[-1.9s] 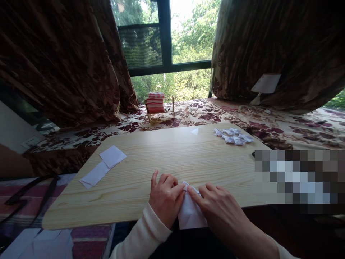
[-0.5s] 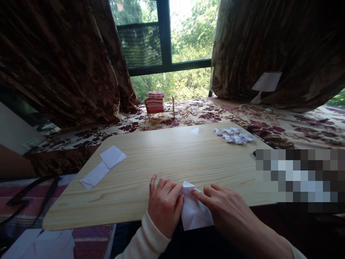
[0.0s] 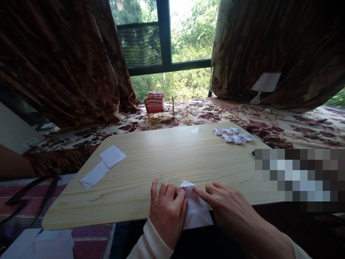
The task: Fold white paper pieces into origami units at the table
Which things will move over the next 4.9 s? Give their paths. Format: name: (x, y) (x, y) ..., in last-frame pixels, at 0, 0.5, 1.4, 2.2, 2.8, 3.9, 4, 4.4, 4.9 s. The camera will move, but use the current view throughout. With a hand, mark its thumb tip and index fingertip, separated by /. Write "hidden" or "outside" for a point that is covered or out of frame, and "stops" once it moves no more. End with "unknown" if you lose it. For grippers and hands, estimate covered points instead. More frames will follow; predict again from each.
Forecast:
left hand: (185, 197)/(188, 193) (184, 197)/(188, 193) (185, 197)/(189, 193) (186, 200)/(190, 194) (187, 205)/(190, 190) stops
right hand: (214, 200)/(193, 192) (207, 200)/(191, 192) (206, 197)/(191, 190) (206, 203)/(192, 199) (196, 196)/(185, 191) (195, 188)/(194, 195) (193, 188)/(192, 194) (193, 185)/(193, 193) (198, 198)/(189, 193)

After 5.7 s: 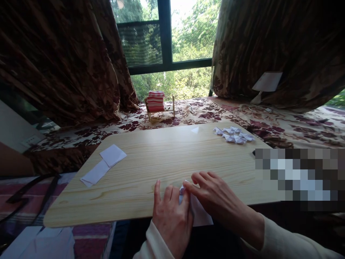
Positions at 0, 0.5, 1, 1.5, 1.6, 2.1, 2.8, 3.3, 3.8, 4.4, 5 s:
white folded origami paper: (198, 209) (198, 208) (197, 207) (196, 207) (196, 206) (194, 208) (192, 194) (189, 185) (191, 209) (189, 187) (189, 188)
left hand: (188, 203)/(190, 188) (187, 205)/(190, 189) (189, 198)/(192, 188) (187, 199)/(188, 188) (187, 198)/(189, 188) (187, 198)/(189, 188) (179, 201)/(182, 190) (182, 219)/(187, 202) (206, 233)/(203, 214) (179, 180)/(178, 176) (178, 180)/(177, 185)
right hand: (193, 190)/(186, 188) (196, 194)/(186, 186) (197, 198)/(187, 185) (204, 201)/(192, 192) (203, 200)/(193, 193) (197, 191)/(191, 189) (215, 194)/(193, 185) (197, 212)/(186, 202) (205, 186)/(195, 176) (197, 173)/(198, 173) (196, 183)/(199, 190)

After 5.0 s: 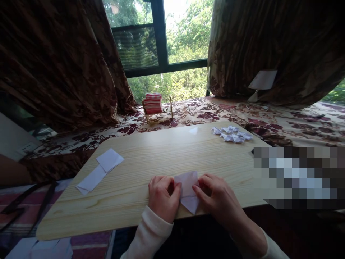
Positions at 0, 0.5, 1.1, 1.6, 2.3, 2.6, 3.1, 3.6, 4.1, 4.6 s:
white folded origami paper: (188, 191) (187, 191) (187, 195) (189, 195) (192, 198) (191, 200) (192, 201) (193, 199) (192, 202) (194, 202)
left hand: (177, 184)/(176, 189) (178, 182)/(176, 189) (177, 188)/(179, 195) (178, 192)/(180, 195) (190, 205)/(192, 193) (188, 206)/(190, 194) (188, 208)/(191, 194) (189, 210)/(191, 194) (188, 210)/(191, 197) (188, 210)/(190, 198)
right hand: (195, 187)/(199, 193) (193, 187)/(196, 193) (193, 188)/(192, 195) (197, 192)/(195, 199) (198, 193)/(197, 201) (198, 198)/(195, 199) (202, 199)/(192, 198) (198, 195)/(199, 199) (198, 198)/(194, 198) (197, 196)/(195, 197)

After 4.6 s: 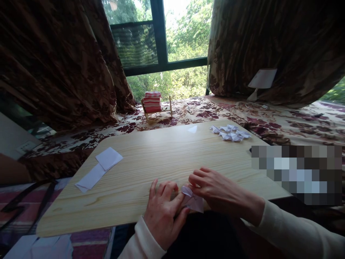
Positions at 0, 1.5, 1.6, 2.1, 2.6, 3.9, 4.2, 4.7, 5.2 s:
white folded origami paper: (192, 199) (182, 197) (182, 197) (182, 197) (181, 195) (182, 194) (180, 194) stops
left hand: (186, 207)/(188, 195) (180, 225)/(188, 205) (180, 225)/(189, 205) (181, 222)/(187, 202) (181, 221)/(187, 199) (190, 223)/(187, 200) (192, 223)/(187, 201) (184, 220)/(185, 202) (181, 219)/(186, 202)
right hand: (195, 193)/(193, 194) (198, 204)/(185, 201) (198, 203)/(186, 201) (202, 212)/(187, 203) (195, 194)/(189, 200) (197, 197)/(190, 201) (194, 201)/(178, 196) (185, 202)/(175, 197) (190, 203)/(178, 200)

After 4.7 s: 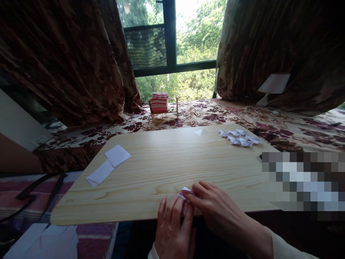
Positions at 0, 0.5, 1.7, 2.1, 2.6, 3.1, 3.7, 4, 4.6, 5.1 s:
left hand: (192, 222)/(193, 204) (189, 221)/(194, 204) (197, 220)/(195, 201) (193, 220)/(194, 202) (197, 230)/(196, 210) (199, 230)/(198, 209) (201, 230)/(198, 209) (202, 230)/(199, 209) (203, 234)/(199, 210) (198, 225)/(196, 205)
right hand: (193, 204)/(182, 198) (199, 205)/(186, 201) (192, 204)/(188, 202) (195, 204)/(190, 205) (193, 205)/(188, 202) (193, 206)/(188, 203) (201, 204)/(187, 195) (200, 207)/(186, 198) (202, 208)/(187, 201) (199, 205)/(184, 195)

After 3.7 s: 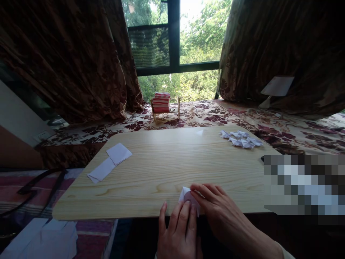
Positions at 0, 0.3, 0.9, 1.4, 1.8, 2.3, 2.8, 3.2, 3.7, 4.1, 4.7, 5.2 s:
white folded origami paper: (188, 197) (187, 197) (187, 198) (188, 200) (189, 202) (190, 202) (193, 203) (192, 204) (192, 205) (190, 203) (195, 217) (195, 219)
left hand: (201, 229)/(198, 209) (202, 230)/(199, 209) (203, 233)/(199, 209) (198, 224)/(196, 204) (190, 214)/(190, 201) (190, 210)/(190, 198) (191, 200)/(191, 187) (187, 207)/(188, 193) (186, 206)/(188, 194) (181, 194)/(184, 197) (185, 204)/(186, 204) (182, 210)/(185, 212)
right hand: (201, 204)/(187, 195) (201, 206)/(186, 198) (203, 208)/(187, 200) (199, 205)/(184, 195) (200, 205)/(186, 197) (202, 205)/(189, 197) (202, 202)/(192, 201) (195, 202)/(191, 200) (205, 199)/(193, 199) (202, 200)/(191, 200) (204, 214)/(197, 215) (200, 209)/(192, 208)

